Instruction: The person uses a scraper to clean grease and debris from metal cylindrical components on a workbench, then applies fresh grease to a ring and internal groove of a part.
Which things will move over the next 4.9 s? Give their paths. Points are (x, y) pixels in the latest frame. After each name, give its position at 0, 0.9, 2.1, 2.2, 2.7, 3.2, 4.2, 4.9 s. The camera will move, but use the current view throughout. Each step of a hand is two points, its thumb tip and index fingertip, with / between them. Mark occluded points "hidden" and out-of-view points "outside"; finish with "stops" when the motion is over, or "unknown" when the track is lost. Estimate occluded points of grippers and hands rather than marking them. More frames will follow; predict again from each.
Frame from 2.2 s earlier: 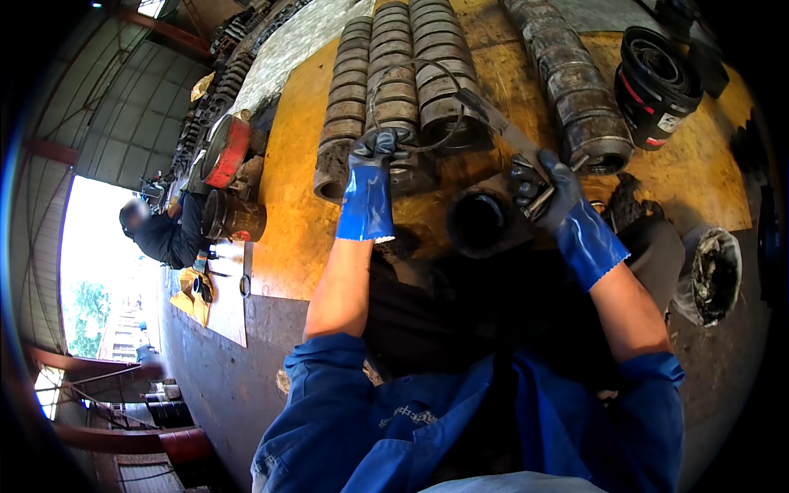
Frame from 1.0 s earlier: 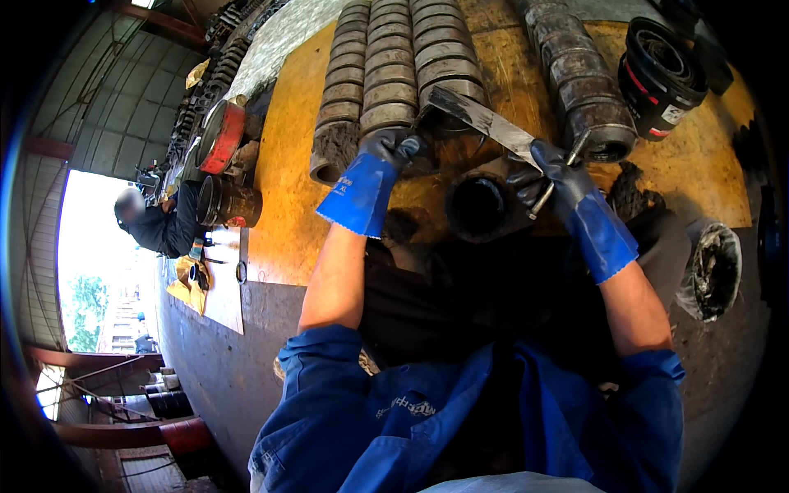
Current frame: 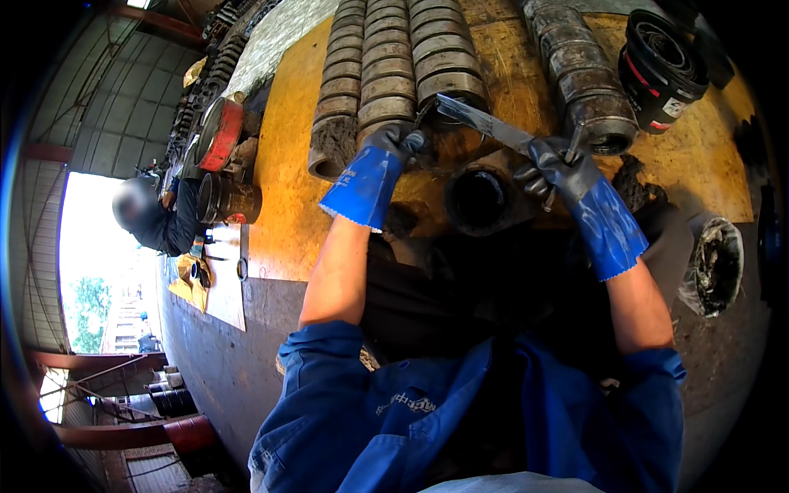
flat metal scraper with steel rod: (497, 128) (504, 133) (509, 107) (514, 100) (488, 103) (471, 114) (450, 137) (480, 124)
thin metal ring: (449, 127) (456, 128) (449, 109) (455, 101) (443, 92) (431, 117) (429, 144) (424, 140)
left hand: (413, 138)/(414, 144) (437, 140)/(423, 144) (419, 119)/(423, 116) (427, 122)/(432, 120) (423, 150)/(424, 147) (416, 52)/(379, 63) (426, 97)/(419, 101) (420, 94)/(422, 96)
right hand: (529, 143)/(524, 154) (526, 143)/(520, 152) (542, 124)/(531, 118) (546, 118)/(533, 113) (521, 122)/(509, 127) (505, 128)/(493, 130) (470, 153)/(466, 150) (505, 150)/(496, 135)

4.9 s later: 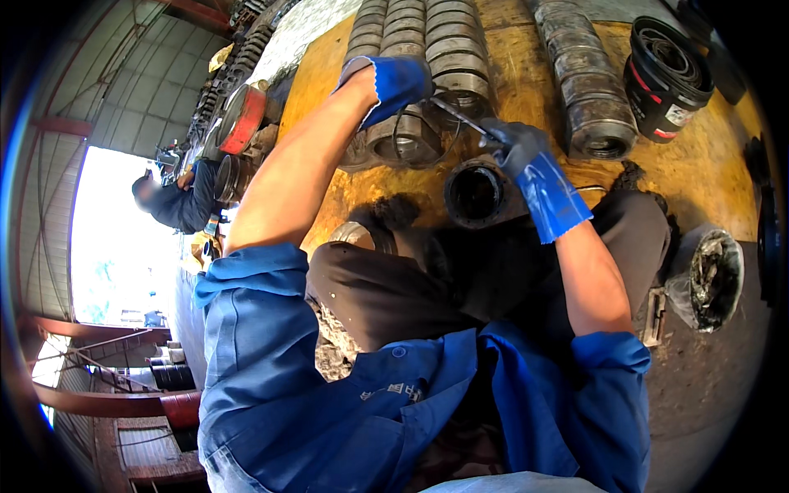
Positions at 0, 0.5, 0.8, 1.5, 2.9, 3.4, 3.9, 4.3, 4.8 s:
flat metal scraper with steel rod: (466, 120) (466, 132) (463, 114) (461, 112) (489, 83) (444, 124) (449, 123) (456, 128) (478, 88)
thin metal ring: (417, 133) (438, 106) (398, 86) (371, 72) (400, 87) (368, 70) (385, 94) (401, 112) (347, 80)
left hand: (414, 92)/(417, 94) (417, 81)/(406, 89) (373, 96)/(377, 95) (355, 103)/(360, 98) (372, 110)/(376, 110) (363, 105)/(370, 98) (364, 108)/(369, 110) (367, 114)/(374, 118) (346, 107)/(350, 102)
right hand: (489, 144)/(480, 130) (479, 142)/(478, 146) (493, 129)/(482, 130) (493, 131)/(482, 133) (529, 114)/(505, 109) (485, 145)/(481, 149) (495, 130)/(476, 136) (502, 134)/(483, 140) (527, 114)/(493, 118)

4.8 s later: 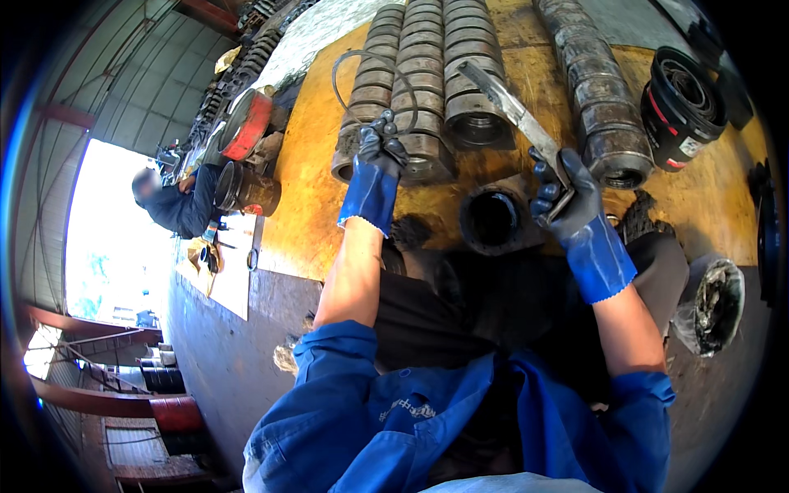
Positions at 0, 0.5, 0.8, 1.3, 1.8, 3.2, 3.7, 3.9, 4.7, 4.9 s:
flat metal scraper with steel rod: (520, 117) (473, 144) (483, 139) (504, 118) (478, 150) (526, 102) (606, 75) (646, 64) (709, 96) (713, 125)
thin metal ring: (375, 94) (377, 88) (384, 88) (405, 94) (403, 90) (342, 118) (472, 120) (526, 118) hidden hidden
left hand: (372, 122)/(377, 118) (371, 124)/(379, 117) (376, 121)/(389, 114) (384, 126)/(392, 123) (382, 125)/(388, 121) (376, 112)/(385, 112) (445, 139)/(455, 138) (509, 117)/(521, 121) (572, 91)/(591, 102) (489, 101)/(508, 102)
right hand: (569, 149)/(533, 151) (527, 170)/(502, 179) (536, 163)/(508, 172) (558, 150)/(524, 156) (533, 166)/(507, 177) (599, 154)/(553, 164) (649, 141)/(625, 127) (681, 138)/(655, 114) (728, 167)/(707, 137) (732, 163)/(710, 141)

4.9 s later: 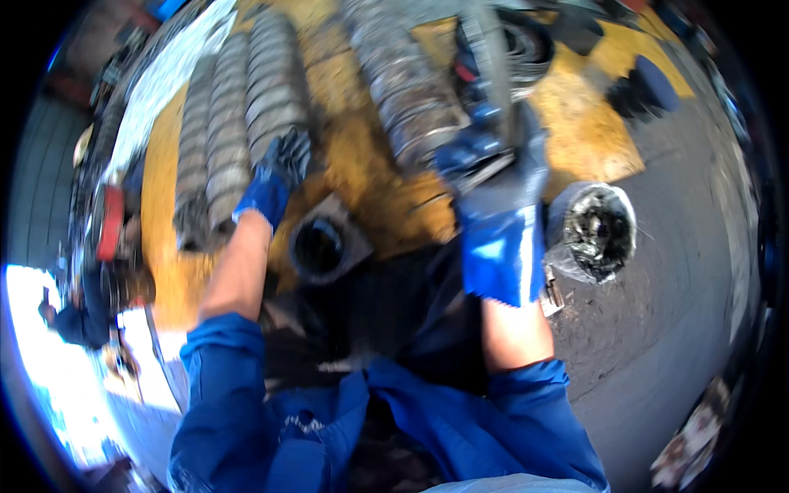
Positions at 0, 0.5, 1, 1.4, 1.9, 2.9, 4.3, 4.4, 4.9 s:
flat metal scraper with steel rod: (493, 74) (418, 58) (398, 59) (381, 64) (399, 88) (608, 266) (597, 286) (578, 283) (621, 192)
thick greasy black seal ring: hidden (315, 249) (323, 243) (322, 242) (294, 231) (254, 204) (258, 200) (247, 197) (217, 186)
left hand: (276, 138)/(295, 131) (286, 236)/(298, 238) (339, 223)/(344, 238) (341, 230)/(343, 236) (306, 233)/(303, 239) (242, 212)/(240, 207) (243, 207)/(249, 200) (235, 209)/(241, 202) (216, 192)/(227, 184)
right hand: (534, 106)/(492, 95) (471, 113)/(454, 116) (467, 122)/(423, 115) (452, 122)/(406, 115) (455, 126)/(414, 127) (614, 291)/(599, 282) (575, 305)/(579, 293) (558, 317)/(567, 303) (623, 247)/(613, 224)

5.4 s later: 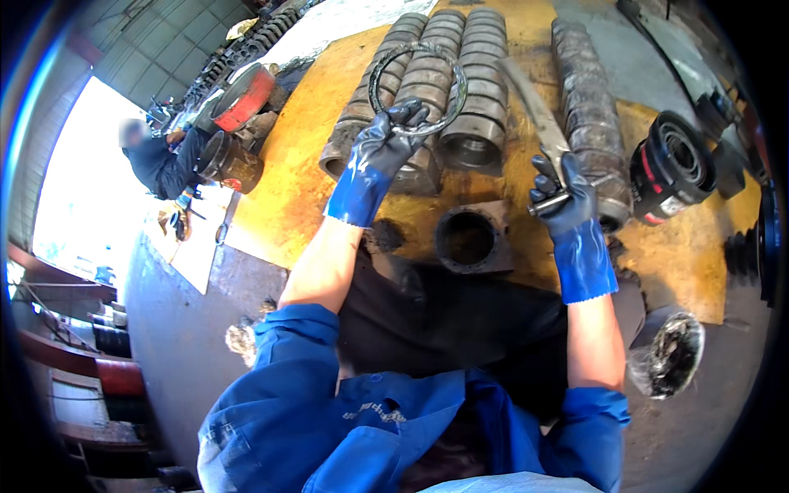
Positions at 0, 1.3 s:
flat metal scraper with steel rod: (541, 120) (455, 115)
thick greasy black seal ring: (418, 89) (378, 94)
left hand: (384, 109)/(403, 109) (440, 124)/(451, 102)
right hand: (572, 156)/(552, 148) (504, 166)/(487, 149)

